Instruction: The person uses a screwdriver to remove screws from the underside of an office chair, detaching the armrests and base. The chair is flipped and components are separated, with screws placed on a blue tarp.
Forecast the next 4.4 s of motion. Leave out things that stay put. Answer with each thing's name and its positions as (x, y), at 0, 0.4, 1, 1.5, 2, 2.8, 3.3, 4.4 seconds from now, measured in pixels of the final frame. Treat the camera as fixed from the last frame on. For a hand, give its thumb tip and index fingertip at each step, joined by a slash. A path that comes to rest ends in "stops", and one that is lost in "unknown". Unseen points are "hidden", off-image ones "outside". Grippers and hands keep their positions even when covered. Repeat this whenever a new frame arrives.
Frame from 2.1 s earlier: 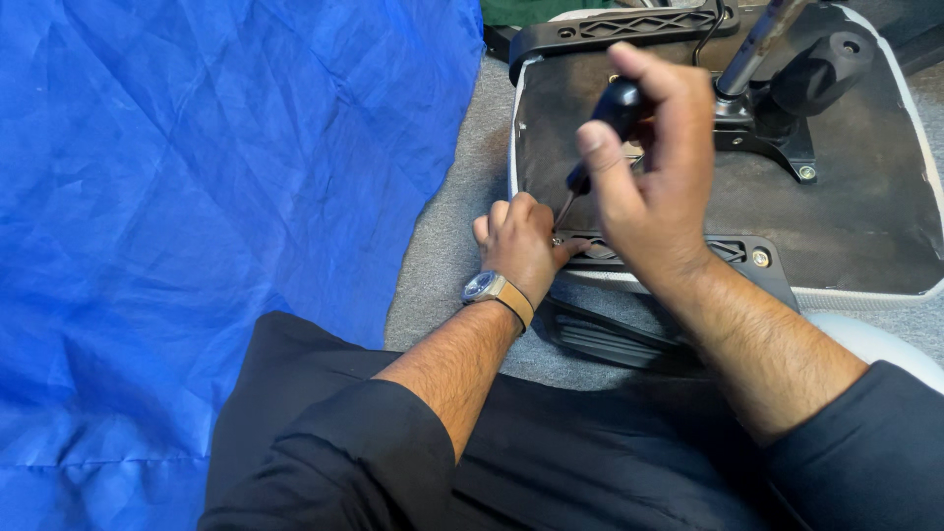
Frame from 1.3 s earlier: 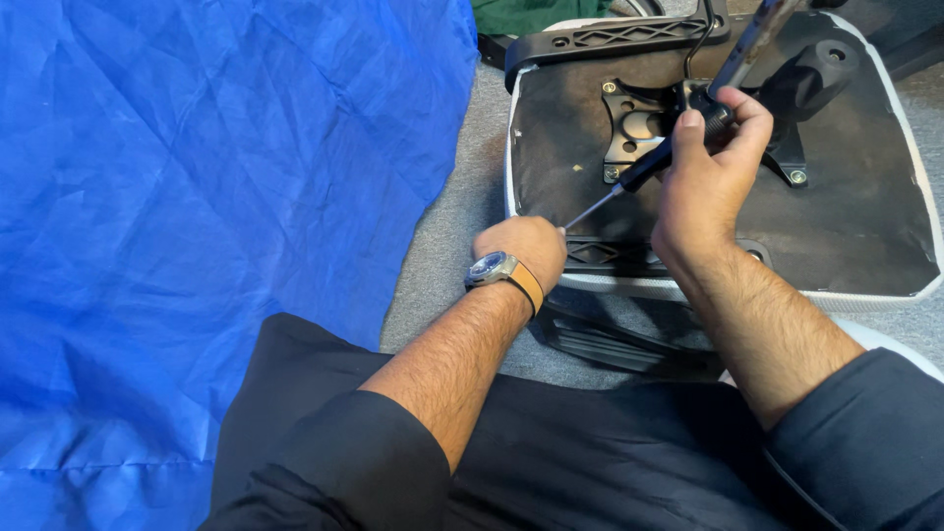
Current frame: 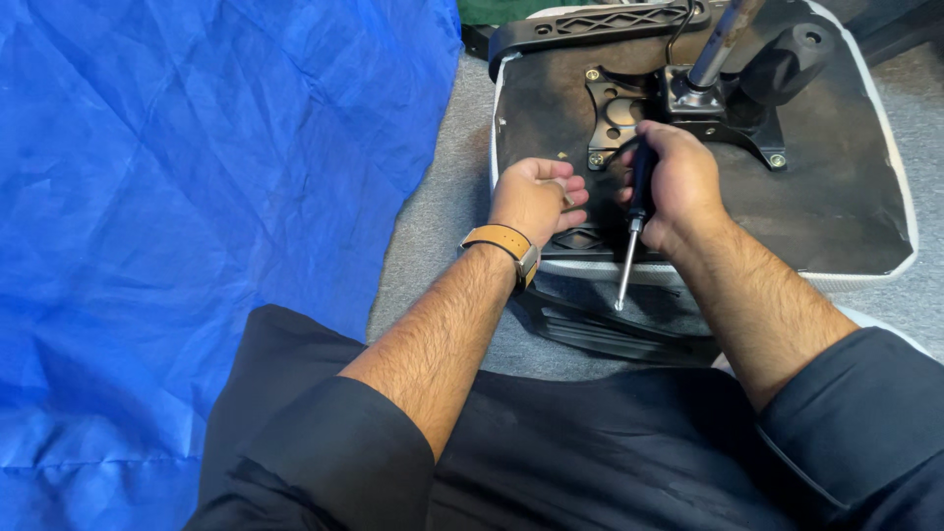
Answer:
black-handled screwdriver: (637, 214) (679, 225) (736, 196) (822, 176) (802, 184) (792, 200) (802, 190) (814, 192)
left hand: (564, 180)/(571, 171) (580, 186)/(584, 168) (633, 198)/(646, 202) (714, 281)/(736, 217) (712, 272)/(748, 226) (711, 287)/(724, 230) (714, 290)/(731, 227) (713, 278)/(732, 223)
right hand: (653, 126)/(641, 128) (676, 137)/(669, 146) (797, 90)/(788, 95) (943, 63)/(915, 91) (891, 87)/(876, 108) (888, 107)/(837, 154) (933, 117)/(867, 132) outside/(881, 145)

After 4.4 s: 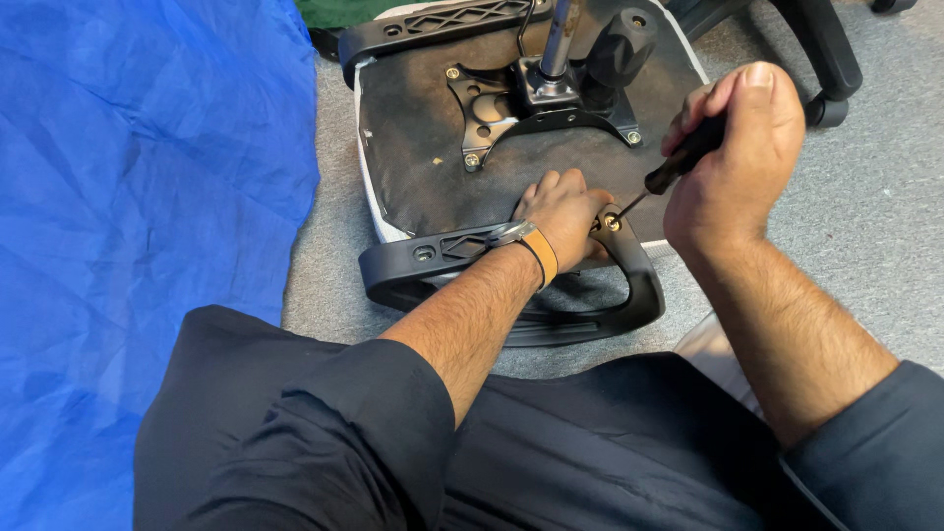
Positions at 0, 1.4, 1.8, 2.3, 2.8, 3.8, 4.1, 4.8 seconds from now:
black-handled screwdriver: (670, 171) (661, 180) (662, 173) (673, 186) (673, 181) (684, 173) (663, 178) (639, 193)
right hand: (755, 75)/(714, 120) (724, 81)/(695, 141) (670, 94)/(663, 127) (678, 178)/(698, 188) (677, 174)/(716, 177) (678, 166)/(711, 189) (669, 180)/(714, 189) (668, 179)/(660, 166)

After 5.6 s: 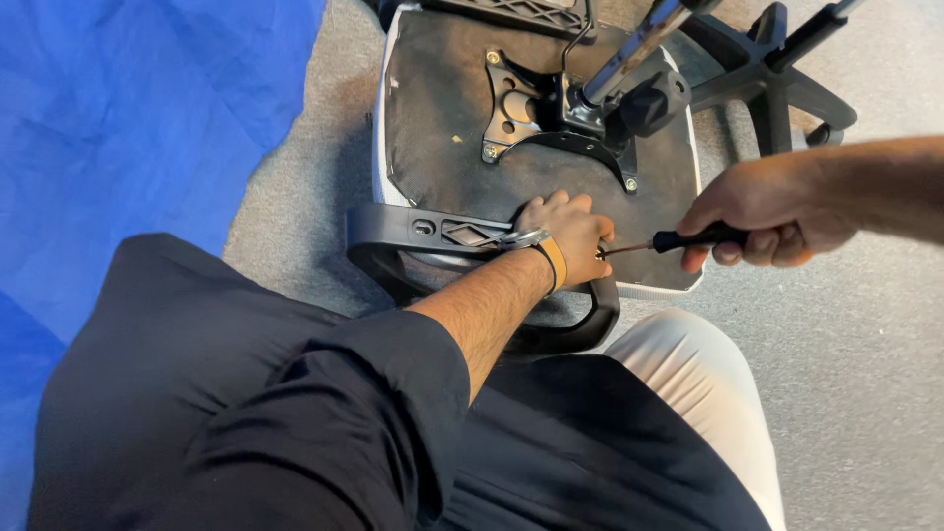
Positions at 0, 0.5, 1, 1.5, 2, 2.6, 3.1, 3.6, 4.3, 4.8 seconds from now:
black-handled screwdriver: (673, 240) (662, 232) (622, 234) (672, 233) (666, 232) (666, 227) (665, 230) (663, 233) (654, 229) (678, 236)
left hand: (607, 275)/(607, 241) (574, 296)/(594, 241) (581, 270)/(608, 246) (594, 262)/(607, 251) (590, 261)/(607, 253) (604, 263)/(610, 254) (595, 287)/(610, 243) (605, 276)/(609, 256) (603, 271)/(605, 255) (605, 268)/(599, 255)
right hand: (683, 222)/(695, 266) (664, 233)/(694, 246) (653, 228)/(658, 211) (691, 215)/(705, 241) (695, 236)/(715, 235) (681, 212)/(700, 237) (679, 233)/(701, 230) (675, 229)/(708, 245) (690, 229)/(710, 228) (697, 209)/(708, 243)

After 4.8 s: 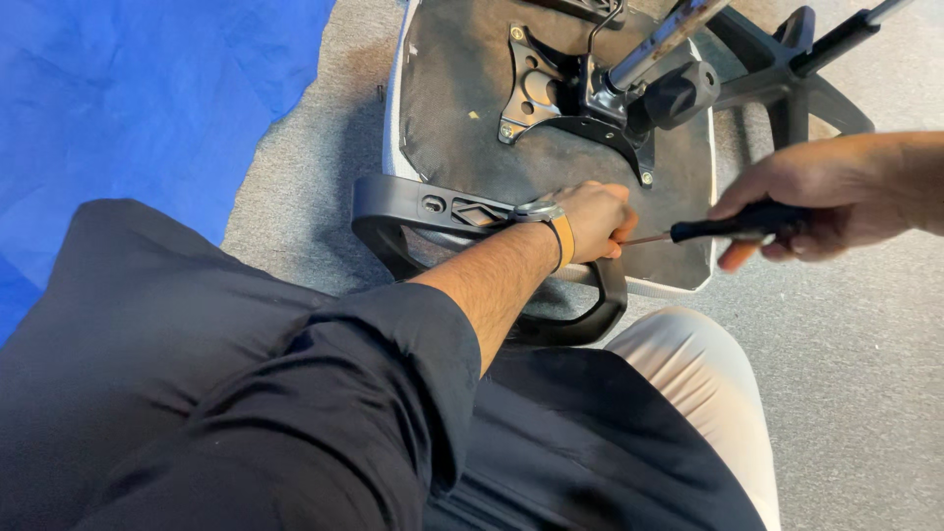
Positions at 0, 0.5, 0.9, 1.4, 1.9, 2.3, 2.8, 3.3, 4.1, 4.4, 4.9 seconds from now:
black-handled screwdriver: (696, 230) (692, 226) (677, 221) (668, 211) (683, 209) (678, 218) (692, 220) (678, 220) (681, 231) (675, 224) (683, 218)
left hand: (616, 258)/(612, 244) (606, 277)/(622, 229) (593, 282)/(621, 235) (596, 279)/(625, 235) (592, 279)/(621, 229) (626, 267)/(630, 247) (613, 225)/(632, 231) (615, 246)/(618, 241) (607, 219)/(625, 223) (621, 244)/(619, 238) (604, 217)/(623, 216)
right hand: (719, 203)/(726, 239) (707, 221)/(723, 242) (708, 228)/(726, 221) (683, 184)/(682, 180) (716, 207)/(716, 201) (737, 225)/(678, 210) (712, 203)/(726, 235) (703, 226)/(695, 203) (720, 241)/(735, 229) (706, 230)/(713, 212) (703, 221)/(724, 229)

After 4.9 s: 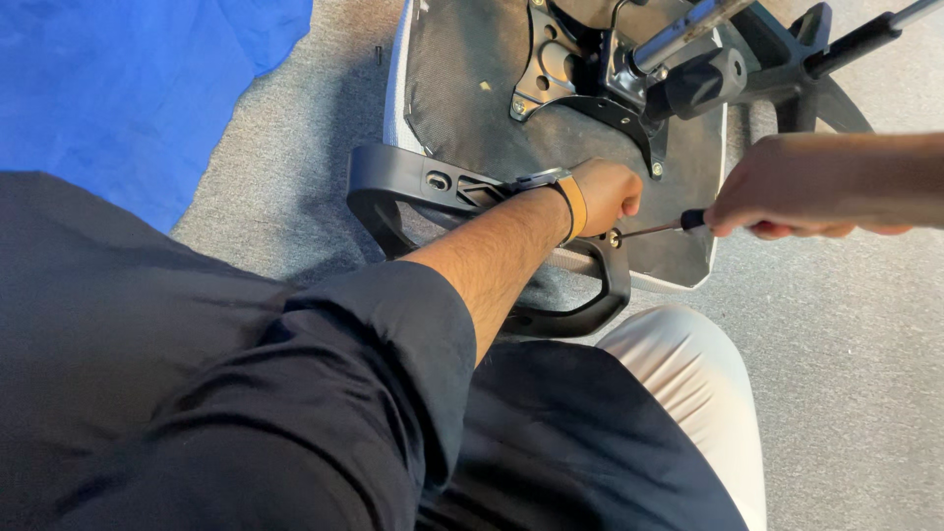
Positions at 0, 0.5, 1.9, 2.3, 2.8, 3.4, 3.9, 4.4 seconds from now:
black-handled screwdriver: (695, 218) (703, 224) (699, 220) (692, 230) (699, 220) (713, 227) (701, 225) (714, 240)
left hand: (607, 210)/(627, 210) (616, 235)/(626, 231) (618, 244)/(623, 231) (620, 248)/(624, 234) (607, 214)/(629, 216) (606, 216)/(628, 213) (607, 215)/(628, 218) (610, 230)/(606, 217)
right hand: (716, 223)/(735, 233) (714, 215)/(731, 221) (713, 212)/(728, 230) (720, 242)/(712, 222) (715, 231)/(734, 236) (733, 211)/(741, 246) (723, 235)/(750, 224) (728, 266)/(758, 251)

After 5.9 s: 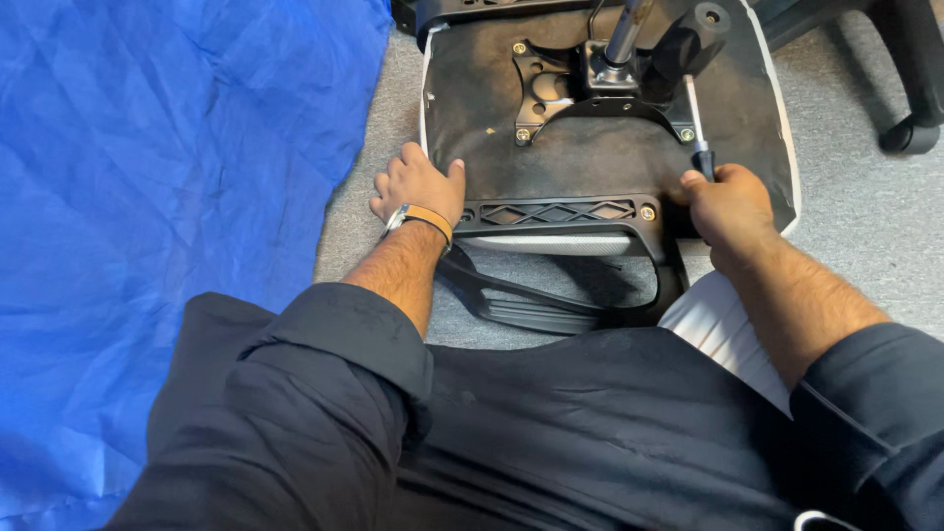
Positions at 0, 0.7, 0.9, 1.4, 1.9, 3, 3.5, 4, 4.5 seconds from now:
black-handled screwdriver: (704, 158) (659, 191) (654, 191) (653, 193) (657, 192) (743, 154) (728, 149) (727, 155) (721, 157)
office chair seat with armrests: (602, 121) (609, 127) (612, 128) (622, 124) (630, 122) (655, 114) stops
metal screw: (647, 212) (647, 212) (647, 212) (647, 212) (647, 212) (695, 202) (690, 201) (701, 200) (696, 194)
left hand: (461, 168)/(416, 159) (446, 158)/(429, 143) (475, 170)/(462, 158) (555, 187)/(557, 174) (588, 206)/(608, 188) (644, 229)/(646, 193) (645, 212)/(651, 195) (646, 210)/(645, 195) (653, 240)/(644, 195)
right hand: (688, 176)/(691, 189) (654, 205)/(663, 209) (648, 208)/(659, 210) (646, 203)/(662, 208) (668, 218)/(667, 192) (755, 105)/(796, 83) (728, 108)/(768, 85) (727, 119)/(750, 102) (754, 70)/(756, 129)

